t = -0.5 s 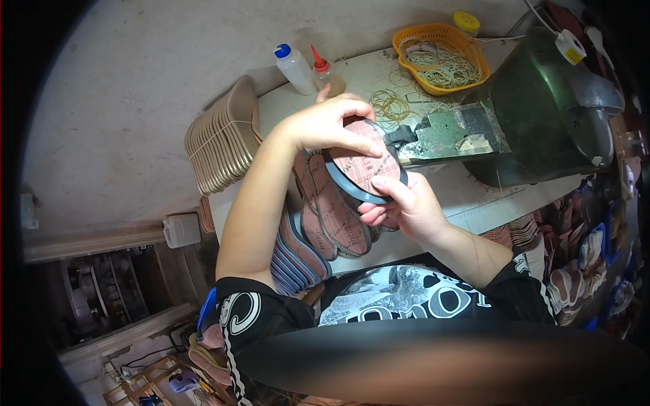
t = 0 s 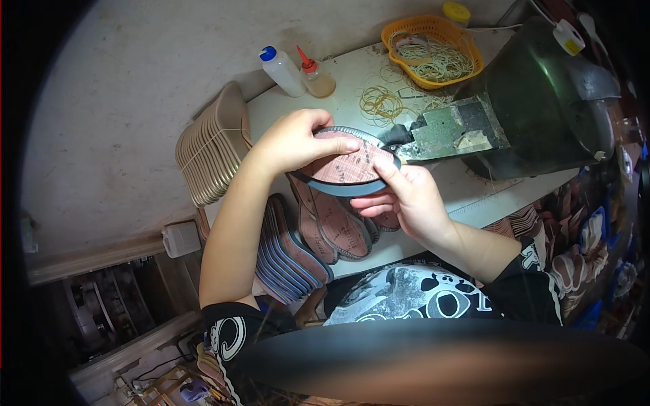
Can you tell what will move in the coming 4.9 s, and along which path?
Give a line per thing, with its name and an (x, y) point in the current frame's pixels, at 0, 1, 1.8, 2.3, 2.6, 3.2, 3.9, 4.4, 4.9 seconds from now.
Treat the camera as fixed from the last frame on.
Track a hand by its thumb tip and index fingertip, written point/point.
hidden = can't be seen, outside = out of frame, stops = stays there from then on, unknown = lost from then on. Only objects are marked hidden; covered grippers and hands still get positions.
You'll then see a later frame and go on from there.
pink insole with dark edge binding: (325, 160) (391, 209) (375, 175) (360, 146) (354, 147) (330, 166) (370, 222) (393, 188) (355, 223)
left hand: (356, 147)/(326, 142) (367, 164)/(358, 198) (344, 130)/(329, 156) (359, 119)/(345, 84) (364, 155)/(350, 137) (358, 158)/(336, 159) (372, 159)/(356, 191) (366, 138)/(334, 174) (345, 205)/(350, 185)
right hand: (384, 155)/(359, 176) (389, 218)/(376, 211) (388, 235)/(381, 234) (373, 178)/(361, 187) (375, 169)/(358, 181) (381, 158)/(359, 173) (381, 165)/(376, 188) (417, 199)/(407, 206) (375, 246)/(379, 239)

